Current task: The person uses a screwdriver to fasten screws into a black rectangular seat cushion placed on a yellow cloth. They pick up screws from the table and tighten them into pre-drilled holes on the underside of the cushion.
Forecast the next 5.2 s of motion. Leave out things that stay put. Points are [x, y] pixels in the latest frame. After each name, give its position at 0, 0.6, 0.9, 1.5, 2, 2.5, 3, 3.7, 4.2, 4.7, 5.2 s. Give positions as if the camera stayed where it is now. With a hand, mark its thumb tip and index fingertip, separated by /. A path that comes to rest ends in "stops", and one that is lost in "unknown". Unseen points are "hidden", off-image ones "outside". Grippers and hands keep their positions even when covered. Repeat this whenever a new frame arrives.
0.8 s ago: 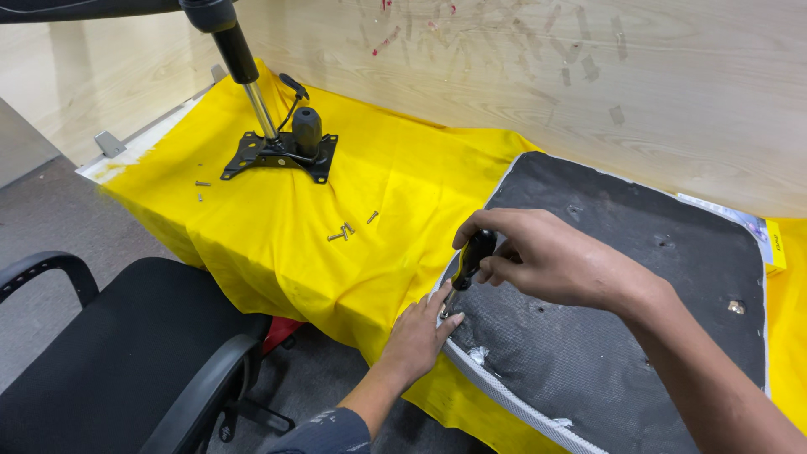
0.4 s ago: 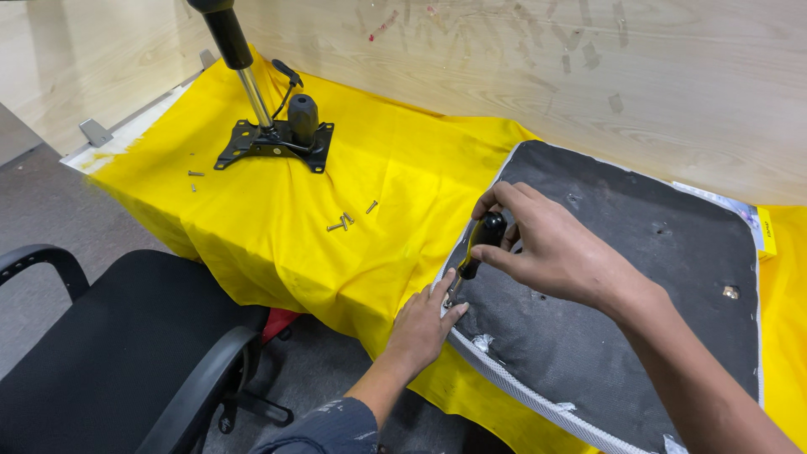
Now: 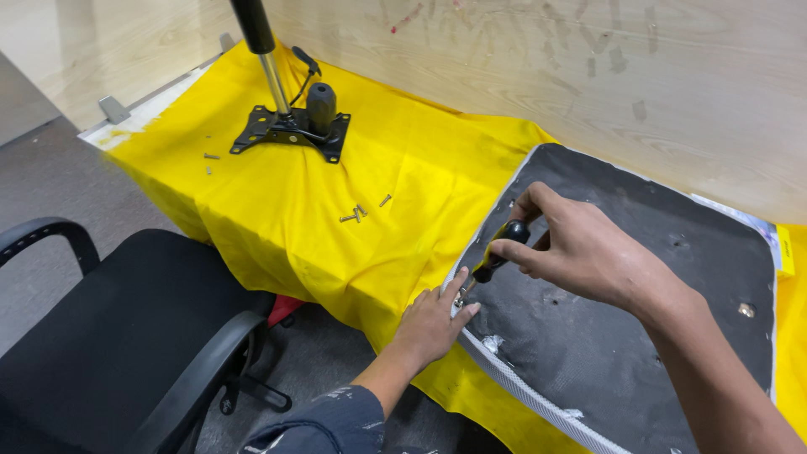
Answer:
black and yellow screwdriver: [494, 256] [511, 253] [494, 255] [498, 251] [512, 256] [530, 257] [484, 259] [475, 247] [473, 260] [481, 265] [486, 260]
left hand: [478, 314]/[463, 269] [495, 325]/[476, 268] [494, 317]/[471, 269] [490, 308]/[467, 264] [493, 326]/[468, 267] [487, 339]/[478, 276] [470, 341]/[465, 271] [469, 335]/[464, 269] [467, 338]/[463, 270] stops
right hand: [512, 252]/[527, 230] [522, 250]/[522, 235] [508, 261]/[495, 233] [513, 257]/[497, 224] [537, 256]/[524, 226] [548, 252]/[544, 233] [487, 260]/[499, 239] [482, 245]/[489, 217] [475, 269]/[498, 238] [477, 267]/[506, 249] [488, 258]/[511, 246]

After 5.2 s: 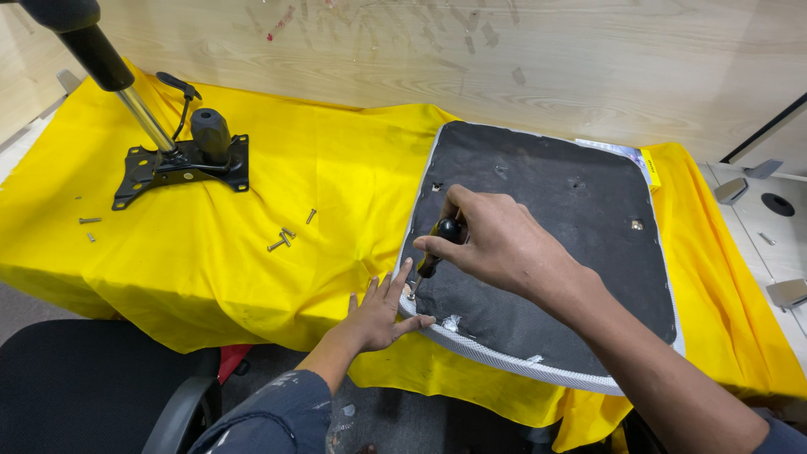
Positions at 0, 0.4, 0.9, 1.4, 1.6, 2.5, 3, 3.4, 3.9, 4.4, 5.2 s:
right hand: [437, 248]/[453, 230] [427, 251]/[445, 228] [434, 250]/[450, 226] [438, 237]/[460, 219] [430, 243]/[440, 217] [428, 243]/[430, 212] [420, 241]/[429, 223] [432, 248]/[422, 224] [429, 250]/[427, 229] [441, 232]/[437, 216] [428, 238]/[436, 214]

